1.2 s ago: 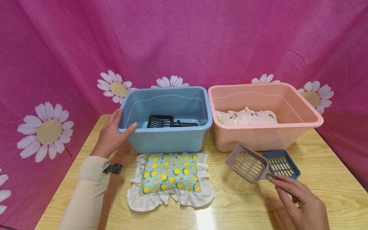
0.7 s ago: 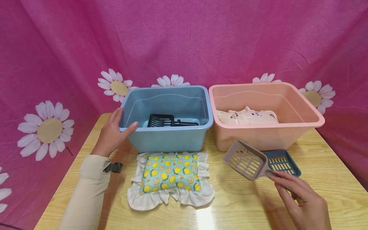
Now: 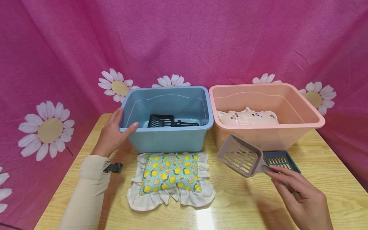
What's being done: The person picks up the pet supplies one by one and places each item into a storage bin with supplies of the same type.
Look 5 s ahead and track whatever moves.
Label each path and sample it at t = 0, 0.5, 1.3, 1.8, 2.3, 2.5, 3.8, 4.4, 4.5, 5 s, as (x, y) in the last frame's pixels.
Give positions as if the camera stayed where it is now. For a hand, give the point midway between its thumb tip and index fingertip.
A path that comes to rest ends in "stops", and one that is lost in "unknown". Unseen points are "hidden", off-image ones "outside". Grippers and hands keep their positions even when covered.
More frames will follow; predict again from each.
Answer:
brown litter scoop: (250, 160) (246, 156) (236, 141) (232, 132) (227, 124) (225, 121) (206, 108) (201, 104) (199, 103) (193, 103)
right hand: (270, 175) (266, 169) (258, 153) (251, 143) (247, 134) (244, 130) (225, 116) (218, 111) (216, 110) (210, 109)

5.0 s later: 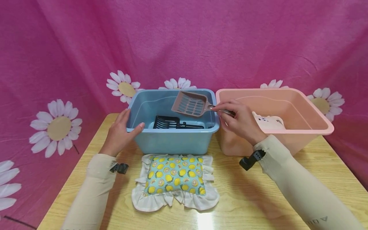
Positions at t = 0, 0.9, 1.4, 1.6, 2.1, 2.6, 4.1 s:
brown litter scoop: (200, 105) (186, 110) (183, 109) (181, 110) (175, 113) (173, 117) (176, 120)
right hand: (216, 112) (202, 113) (199, 112) (198, 112) (192, 113) (189, 116) (188, 118)

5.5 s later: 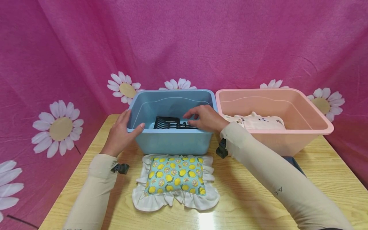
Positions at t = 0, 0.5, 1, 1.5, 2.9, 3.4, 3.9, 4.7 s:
right hand: (188, 121) (188, 121) (188, 120) (187, 118) (202, 124) (209, 131) (216, 140) (230, 159)

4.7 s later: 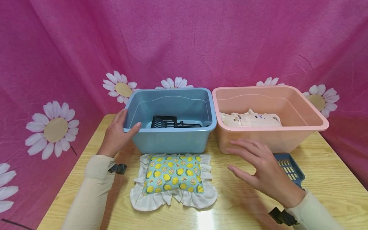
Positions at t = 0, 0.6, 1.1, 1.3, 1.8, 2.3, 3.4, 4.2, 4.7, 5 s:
right hand: (227, 157) (245, 162) (263, 168) (272, 170) (288, 174) (296, 177) (298, 181) stops

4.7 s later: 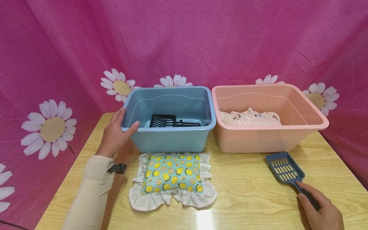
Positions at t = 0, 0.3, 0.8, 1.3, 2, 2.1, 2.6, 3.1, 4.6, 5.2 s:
blue litter scoop: (287, 172) (287, 173) (286, 173) (285, 172) (282, 173) (281, 173) (275, 171) (268, 170) (254, 167) (249, 164)
right hand: (295, 182) (297, 182) (297, 181) (295, 182) (292, 183) (292, 183) (287, 182) (280, 180) (269, 177) (265, 173)

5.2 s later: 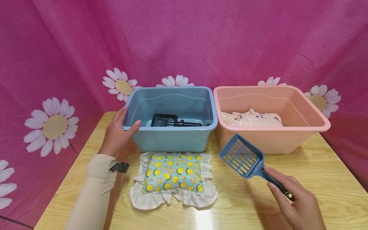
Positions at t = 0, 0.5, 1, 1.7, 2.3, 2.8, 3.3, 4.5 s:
blue litter scoop: (251, 164) (248, 155) (243, 147) (236, 135) (234, 127) (229, 122) (225, 118) (217, 104)
right hand: (266, 174) (264, 166) (260, 157) (253, 145) (248, 137) (242, 132) (239, 126) (233, 112)

